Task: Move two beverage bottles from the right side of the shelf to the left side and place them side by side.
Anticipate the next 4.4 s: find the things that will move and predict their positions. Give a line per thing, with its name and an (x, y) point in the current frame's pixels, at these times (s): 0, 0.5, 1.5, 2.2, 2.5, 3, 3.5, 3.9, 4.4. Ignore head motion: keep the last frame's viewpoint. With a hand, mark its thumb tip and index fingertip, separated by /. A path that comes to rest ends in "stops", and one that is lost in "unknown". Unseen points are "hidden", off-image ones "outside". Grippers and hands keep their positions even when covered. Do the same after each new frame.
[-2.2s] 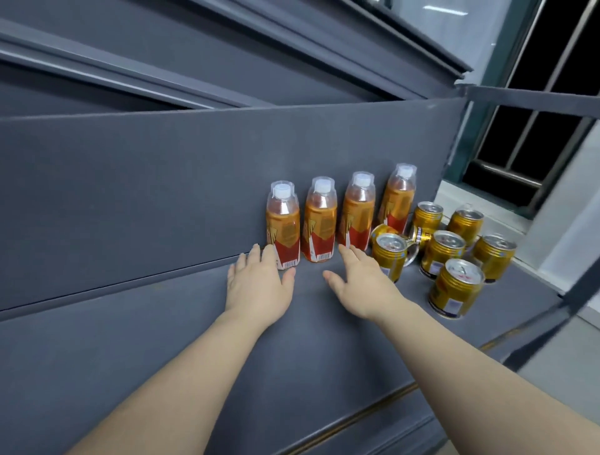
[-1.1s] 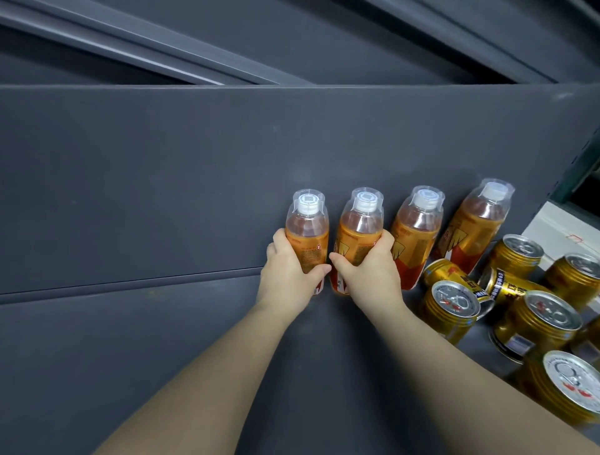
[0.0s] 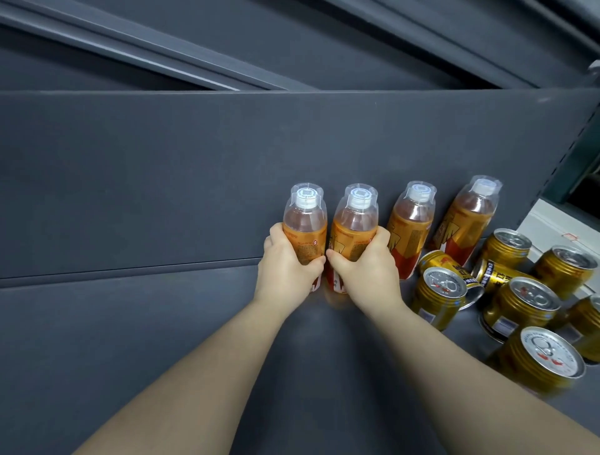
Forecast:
orange drink bottle: (305, 236) (248, 284) outside hidden hidden hidden hidden hidden outside
orange drink bottle: (352, 236) (324, 275) outside hidden hidden hidden hidden outside outside
left hand: (325, 256)/(291, 230) (274, 299)/(236, 274) outside unknown
right hand: (328, 248)/(365, 228) (298, 286)/(339, 257) outside unknown

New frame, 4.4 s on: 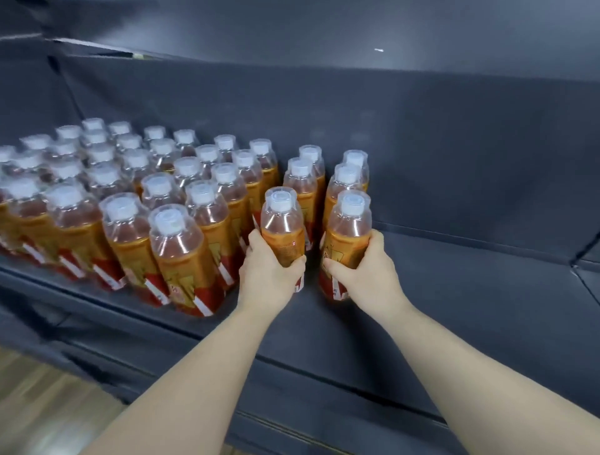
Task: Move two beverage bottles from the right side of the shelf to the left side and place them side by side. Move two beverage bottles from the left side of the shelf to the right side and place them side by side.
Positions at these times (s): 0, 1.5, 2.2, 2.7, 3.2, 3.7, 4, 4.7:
orange drink bottle: (283, 239) (284, 227) (291, 222) (290, 223) (290, 222) (290, 227) (290, 227) hidden
orange drink bottle: (345, 244) (333, 235) (335, 231) (335, 231) (334, 232) (338, 238) (338, 238) hidden
left hand: (305, 254)/(267, 230) (303, 257)/(265, 219) (303, 257)/(273, 217) (301, 257)/(272, 219) (303, 259)/(266, 213) (323, 286)/(287, 242) (445, 371)/(407, 309) unknown
right hand: (325, 257)/(358, 227) (313, 251)/(349, 227) (313, 249)/(349, 231) (313, 249)/(347, 231) (308, 253)/(352, 231) (372, 295)/(402, 272) (496, 412)/(512, 360) unknown

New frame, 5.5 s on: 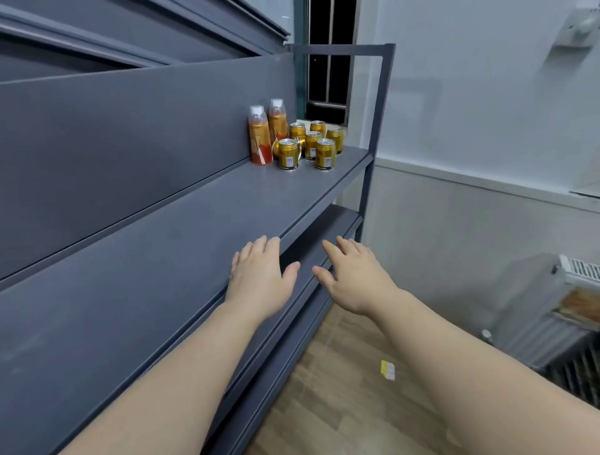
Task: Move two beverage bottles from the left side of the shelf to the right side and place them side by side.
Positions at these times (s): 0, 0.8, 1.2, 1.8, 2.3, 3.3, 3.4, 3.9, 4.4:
orange drink bottle: (260, 136) (260, 136) (260, 136) (261, 133) (258, 134) (223, 140) (217, 148) (162, 224) outside
orange drink bottle: (277, 123) (277, 123) (277, 123) (280, 121) (276, 127) (241, 125) (234, 134) (181, 199) (81, 391)
left hand: (295, 260)/(276, 241) (288, 171)/(269, 160) (278, 148)/(262, 141) (272, 133)/(246, 127) (270, 134)/(249, 129) (235, 136)/(211, 134) (228, 143)/(205, 143) (177, 211)/(138, 222) (87, 453)/outside
right hand: (315, 266)/(326, 239) (305, 168)/(308, 155) (288, 142)/(290, 132) (280, 119)/(290, 106) (270, 122)/(280, 113) (237, 116)/(241, 106) (231, 125)/(233, 114) (180, 193)/(172, 172) (85, 402)/(36, 354)

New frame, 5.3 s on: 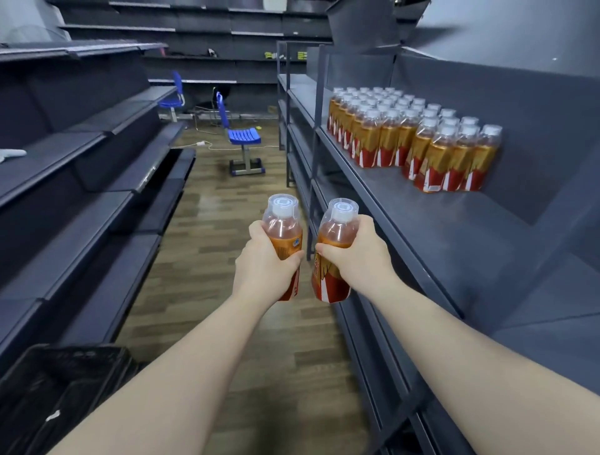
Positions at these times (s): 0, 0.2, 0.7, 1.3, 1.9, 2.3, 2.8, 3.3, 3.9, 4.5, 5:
orange drink bottle: (283, 246) (270, 211) (288, 172) (359, 139) (386, 137) (385, 140) (388, 142) (391, 142) (394, 141) (398, 142) (399, 143)
orange drink bottle: (335, 250) (315, 216) (320, 179) (386, 148) (399, 146) (400, 149) (400, 149) (404, 151) (407, 151) stops
left hand: (301, 248)/(270, 228) (287, 217)/(263, 198) (302, 178)/(283, 162) (370, 146)/(358, 132) (397, 149)/(393, 136) (392, 159)/(393, 139) (391, 159)/(395, 144) (393, 158)/(399, 145) (397, 160)/(402, 145) (401, 165)/(405, 146) (402, 166)/(404, 147)
right hand: (318, 244)/(346, 219) (303, 211)/(329, 193) (311, 176)/(334, 165) (380, 144)/(405, 135) (402, 147)/(433, 141) (395, 158)/(430, 156) (397, 161)/(425, 157) (400, 163)/(429, 162) (402, 163)/(431, 163) stops

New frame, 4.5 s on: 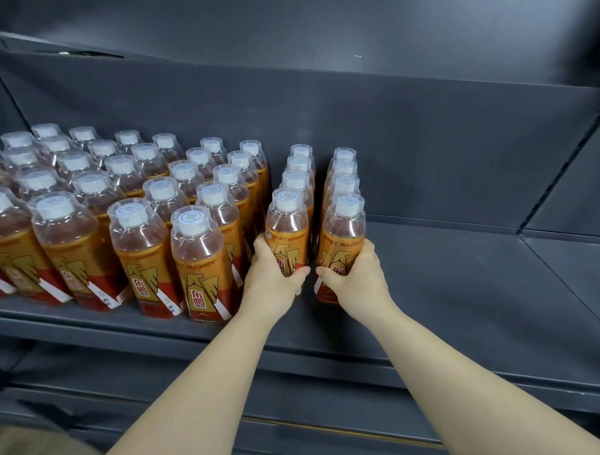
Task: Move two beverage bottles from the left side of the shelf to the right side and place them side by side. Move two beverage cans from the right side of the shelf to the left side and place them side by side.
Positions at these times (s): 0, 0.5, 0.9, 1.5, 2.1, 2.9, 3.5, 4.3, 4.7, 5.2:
left hand: (307, 266)/(269, 232) (308, 267)/(269, 233) (311, 269)/(257, 228) (394, 337)/(345, 288) outside outside outside outside outside outside
right hand: (317, 265)/(350, 237) (317, 266)/(350, 238) (318, 277)/(361, 244) (452, 370)/(453, 323) outside outside outside outside outside outside

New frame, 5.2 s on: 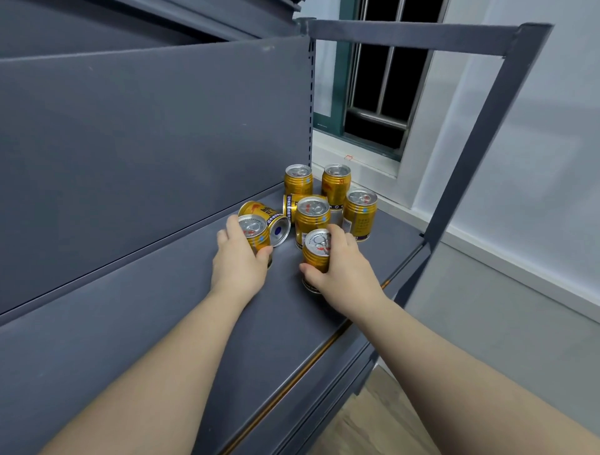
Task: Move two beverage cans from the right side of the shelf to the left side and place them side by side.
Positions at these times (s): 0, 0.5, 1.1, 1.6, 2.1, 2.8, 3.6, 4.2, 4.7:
gold drink can: (253, 239) (253, 239) (226, 270) (107, 395) outside hidden hidden hidden hidden
gold drink can: (318, 257) (317, 257) (287, 287) (188, 395) outside hidden hidden hidden hidden
left hand: (268, 244)/(237, 216) (269, 245)/(237, 216) (238, 279)/(202, 240) (121, 419)/(45, 371) unknown
right hand: (299, 262)/(325, 222) (299, 261)/(325, 220) (256, 294)/(295, 238) (134, 437)/(182, 324) unknown

